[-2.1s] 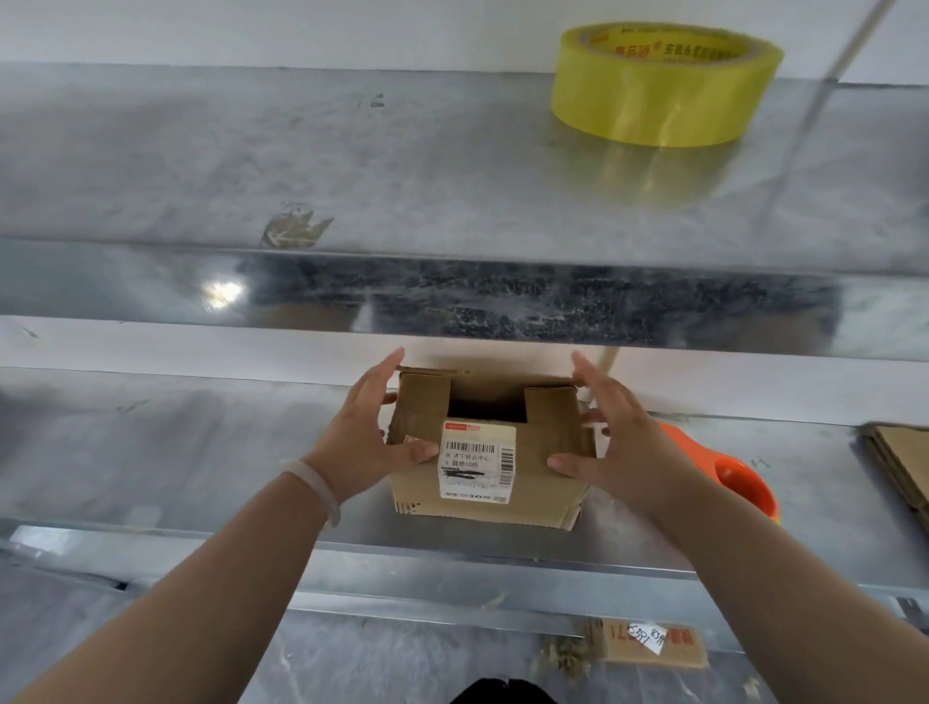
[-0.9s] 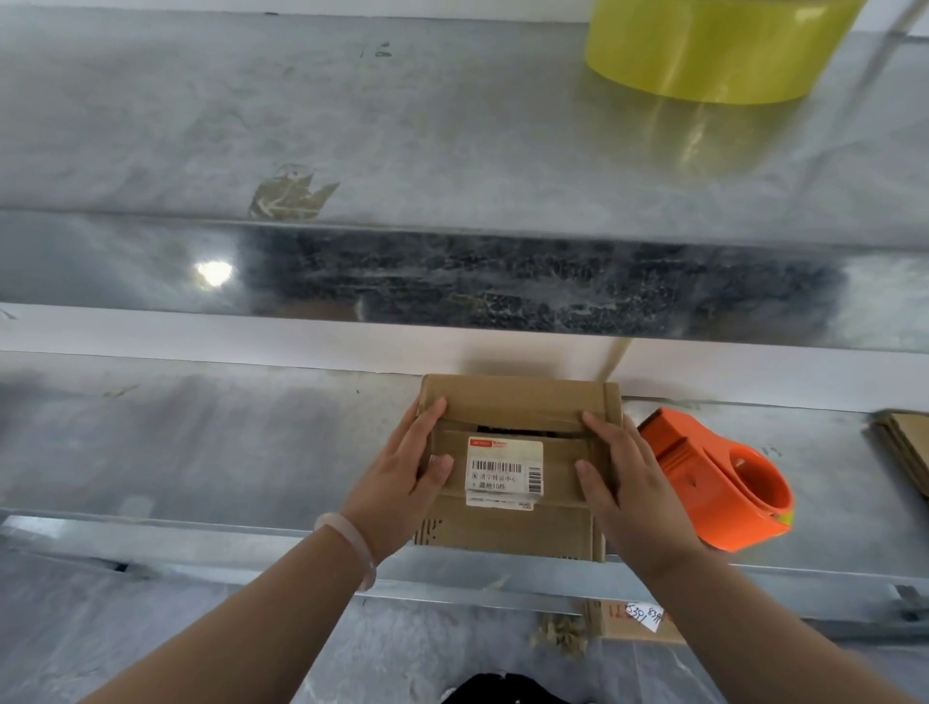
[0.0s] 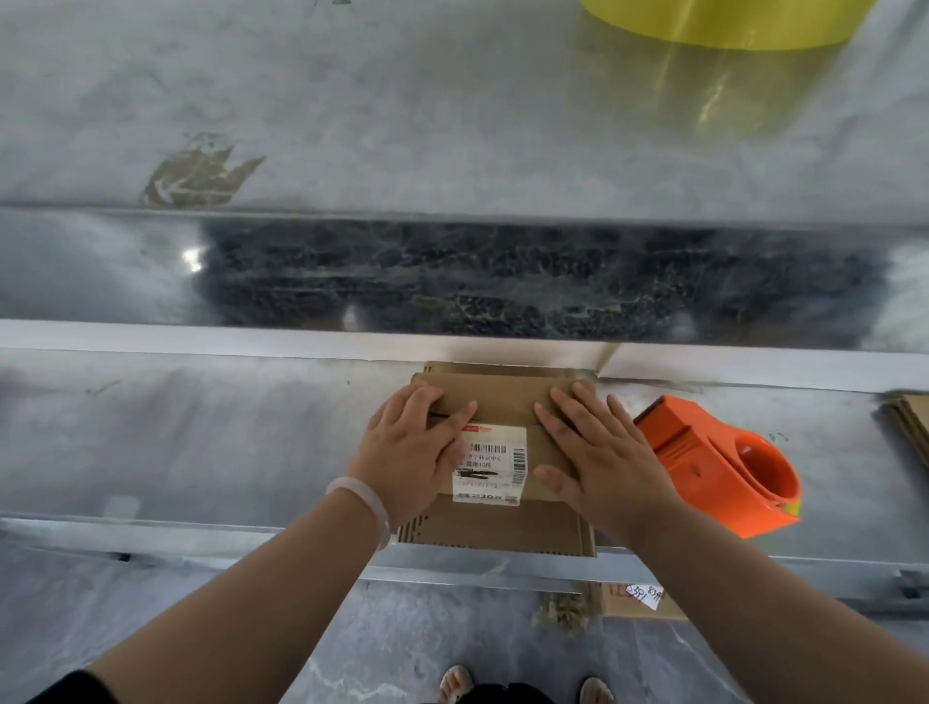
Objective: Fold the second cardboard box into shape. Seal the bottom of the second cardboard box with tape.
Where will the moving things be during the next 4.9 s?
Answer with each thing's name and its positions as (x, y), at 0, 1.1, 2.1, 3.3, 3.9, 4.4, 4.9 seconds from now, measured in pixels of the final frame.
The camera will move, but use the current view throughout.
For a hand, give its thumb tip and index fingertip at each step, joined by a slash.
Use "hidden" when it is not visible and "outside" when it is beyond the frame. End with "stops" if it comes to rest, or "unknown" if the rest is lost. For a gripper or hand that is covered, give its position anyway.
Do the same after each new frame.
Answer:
small cardboard box with white label: (501, 459) (515, 464) (698, 511) (725, 563) stops
orange tape dispenser: (721, 467) (721, 467) (804, 448) (831, 443) (860, 503) (824, 521) (855, 564)
left hand: (461, 442)/(461, 414) (455, 437)/(454, 401) (649, 468)/(629, 415) (748, 525)/(708, 407) (769, 421)/(777, 411) (815, 479)/(799, 438) (841, 519)/(855, 428)
right hand: (536, 459)/(539, 401) (599, 473)/(616, 409) (777, 481)/(763, 467) (896, 498)/(751, 447) (821, 561)/(869, 535) (813, 570)/(816, 524) (799, 601)/(799, 554)

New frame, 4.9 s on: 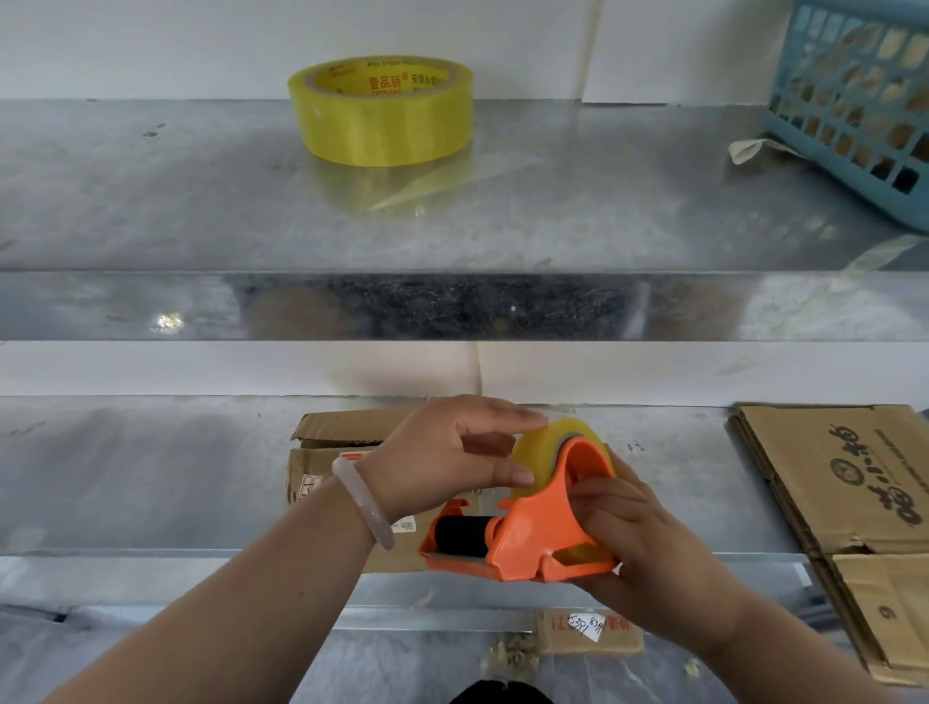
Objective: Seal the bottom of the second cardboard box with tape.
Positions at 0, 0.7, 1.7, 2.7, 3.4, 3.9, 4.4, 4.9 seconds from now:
orange tape dispenser: (530, 511) (517, 512) (529, 514) (575, 528) (632, 532) (618, 515) (585, 460) (616, 486)
clear tape strip: hidden hidden hidden (450, 419) (444, 411) (574, 457) (600, 470) (586, 461)
left hand: (546, 483)/(558, 414) (508, 422)/(509, 438) (466, 437)/(481, 441) (413, 384)/(422, 392) (340, 349)/(357, 354) (575, 497)/(586, 493) (597, 560)/(626, 558) (689, 598)/(706, 597)
right hand: (549, 562)/(562, 526) (544, 579)/(559, 538) (560, 560)/(546, 466) (619, 570)/(597, 474) (650, 564)/(633, 471) (608, 540)/(627, 463) (591, 515)/(610, 439) (607, 491)/(626, 449)

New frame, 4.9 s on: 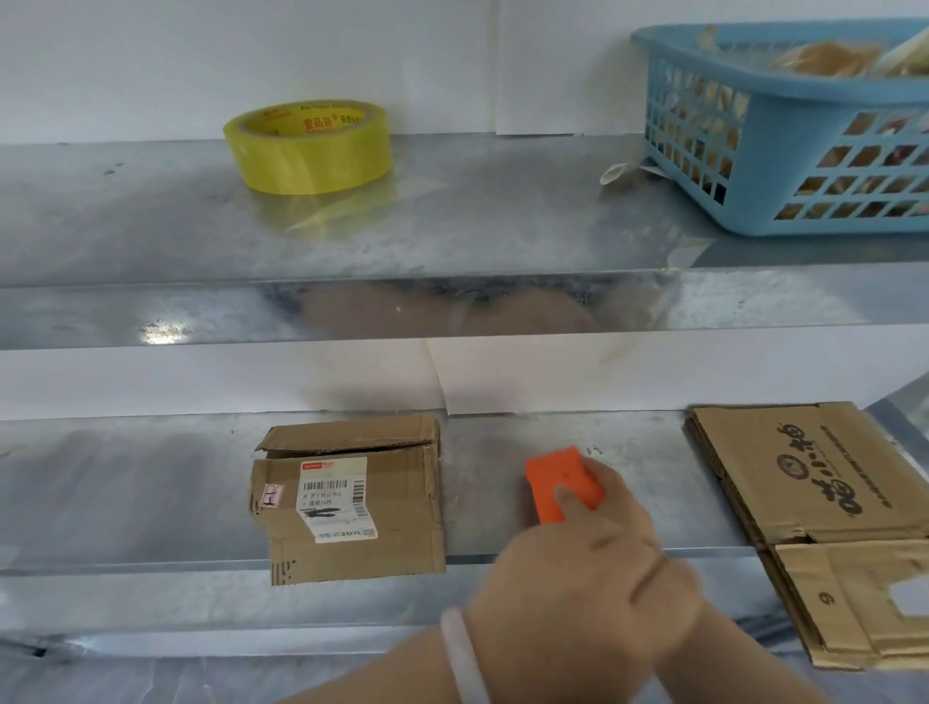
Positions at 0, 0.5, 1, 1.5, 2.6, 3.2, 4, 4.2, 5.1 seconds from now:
orange tape dispenser: (563, 485) (602, 462) (615, 464) (630, 467) stops
clear tape strip: (514, 455) (486, 441) (462, 430) (444, 448) (334, 428) (332, 427) (328, 434) (332, 440) (346, 463)
left hand: (599, 575)/(619, 575) (476, 397)/(492, 400) (436, 374)/(454, 373) (396, 391)/(415, 387) (219, 412)/(231, 405) (213, 401)/(227, 391) (222, 434)/(232, 426) (228, 444)/(238, 440) (254, 455)/(263, 455)
right hand: (553, 489)/(572, 449) (601, 482)/(618, 432) (607, 502)/(621, 438) (479, 473)/(456, 523) (428, 426)/(437, 412) (431, 441)/(457, 404) (418, 423)/(410, 403) (413, 439)/(406, 427) (418, 446)/(429, 417)

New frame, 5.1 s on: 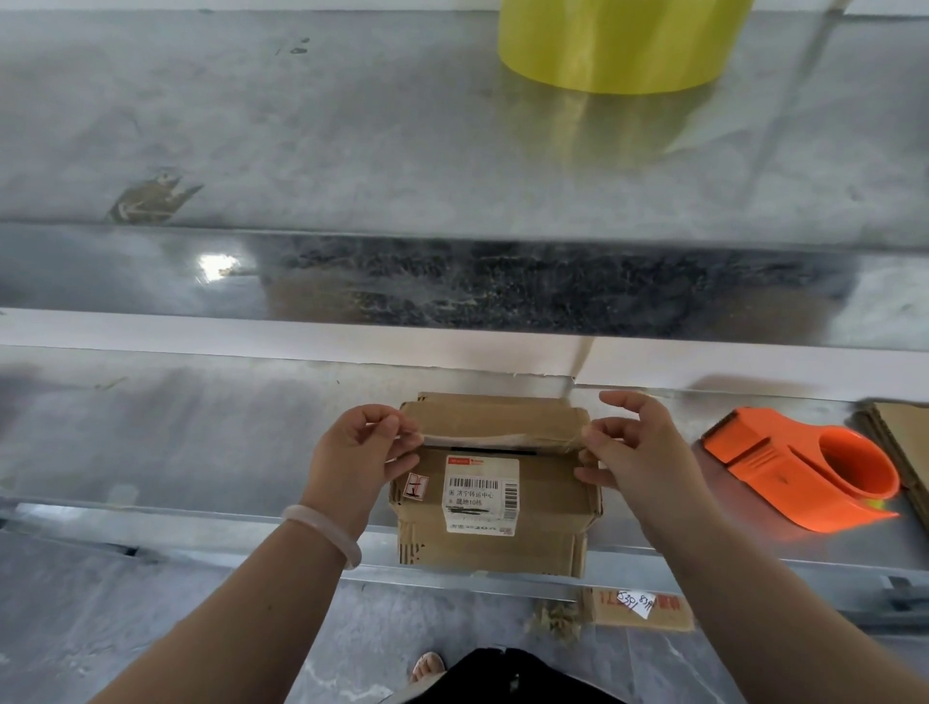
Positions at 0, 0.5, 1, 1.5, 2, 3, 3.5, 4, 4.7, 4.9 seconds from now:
clear tape strip: (498, 440) (492, 448) (488, 454) (488, 454) (494, 457) (518, 462) (530, 459) stops
left hand: (390, 420)/(401, 422) (391, 425)/(400, 425) (383, 438)/(390, 436) (384, 441)/(397, 448) (389, 441)/(396, 440) (522, 499)/(498, 410) (518, 504)/(493, 414) (518, 497)/(497, 427) (519, 495)/(504, 424) (516, 504)/(518, 447)
right hand: (584, 429)/(597, 396) (571, 444)/(583, 415) (563, 453)/(586, 425) (566, 451)/(588, 430) (569, 455)/(591, 437) (564, 456)/(589, 443) (575, 460)/(603, 449) (577, 457)/(597, 456) (576, 462)/(586, 456) (575, 464)/(584, 451)

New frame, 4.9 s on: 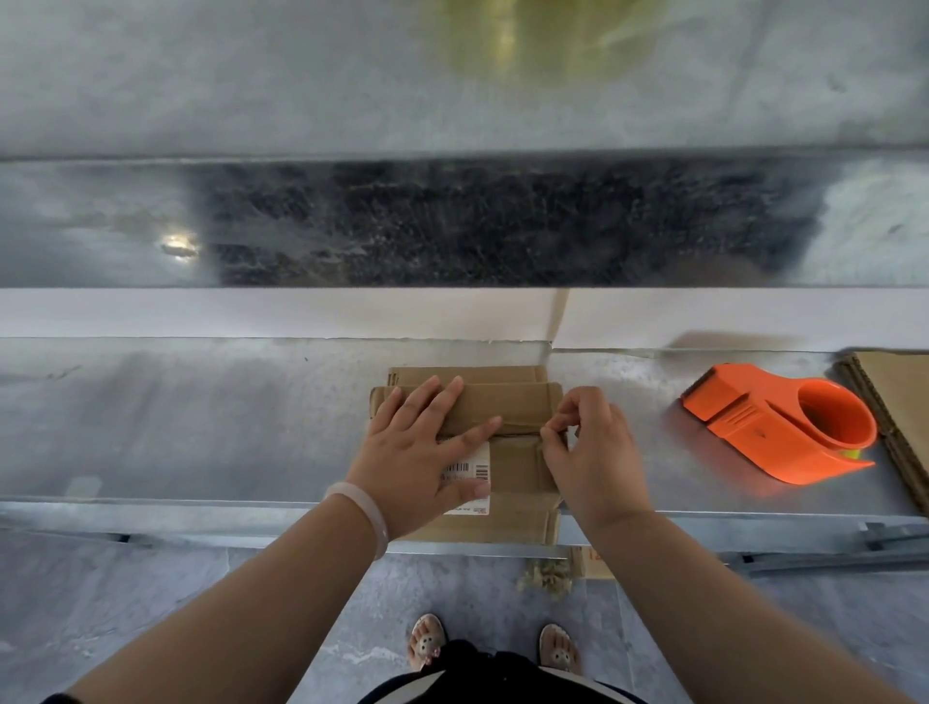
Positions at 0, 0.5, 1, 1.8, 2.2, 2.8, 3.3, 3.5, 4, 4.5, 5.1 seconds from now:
small cardboard box with white label: (470, 454) (468, 457) (460, 459) (456, 461) (477, 464) (516, 472) (554, 478) (590, 488) (713, 522) stops
orange tape dispenser: (780, 422) (780, 422) (780, 422) (780, 422) (780, 422) (776, 412) (774, 411) (783, 390) (773, 403) (755, 387) (725, 398)
clear tape strip: (501, 427) (502, 428) (484, 430) (486, 439) stops
left hand: (489, 475)/(492, 416) (493, 484)/(495, 422) (478, 485)/(457, 393) (393, 438)/(357, 386) (496, 475)/(479, 428) (559, 496)/(537, 443) (592, 478)/(560, 427) (608, 464)/(582, 402) (811, 507)/(743, 369) (812, 503)/(702, 359) (781, 507)/(672, 377)
right hand: (550, 431)/(558, 417) (544, 407)/(574, 389) (545, 422)/(537, 389) (581, 417)/(581, 392) (720, 450)/(733, 408) (781, 442)/(801, 431) (783, 450)/(807, 426) (776, 436)/(781, 408) (828, 451)/(703, 420) (789, 399)/(695, 397) (777, 406)/(718, 364)

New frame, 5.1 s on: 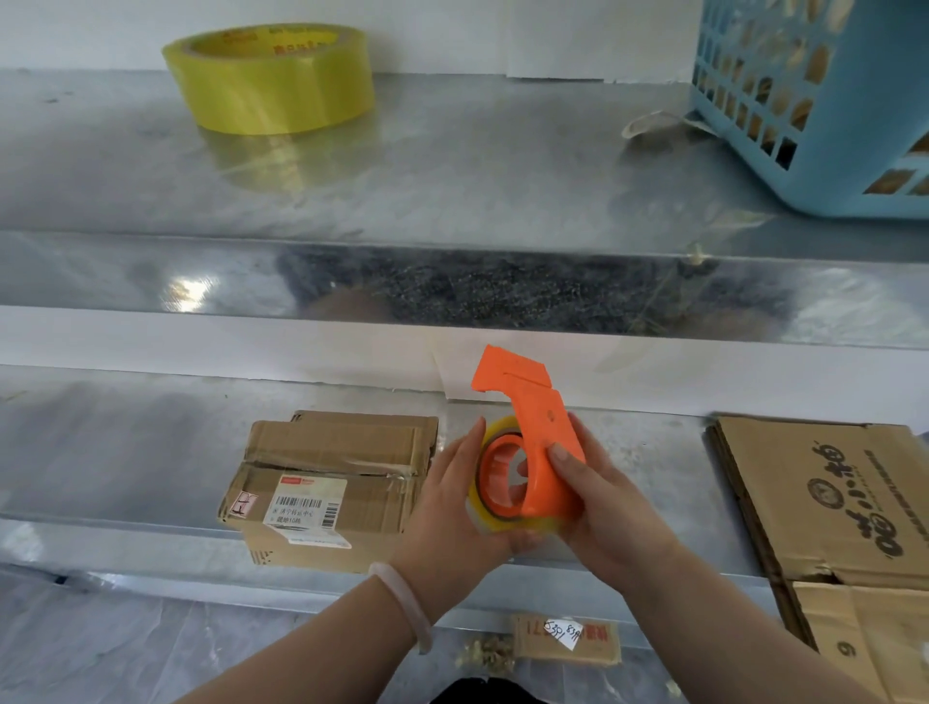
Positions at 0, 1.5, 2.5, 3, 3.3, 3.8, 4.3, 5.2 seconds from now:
orange tape dispenser: (527, 440) (490, 514) (508, 521) (555, 542) (579, 546) (586, 545) (569, 547) (569, 485)
clear tape strip: hidden hidden hidden (430, 420) (429, 417) (417, 414) (411, 417) (573, 485)
left hand: (549, 537)/(485, 419) (445, 434)/(443, 475) (448, 433)/(460, 442) (379, 384)/(386, 396) (338, 356)/(352, 364) (310, 343)/(323, 353) (311, 348)/(320, 359) (556, 547)/(586, 541)
right hand: (543, 444)/(541, 413) (524, 574)/(491, 492) (528, 590)/(514, 488) (579, 601)/(562, 496) (599, 604)/(586, 498) (600, 594)/(589, 502) (582, 583)/(570, 494) (569, 511)/(582, 443)

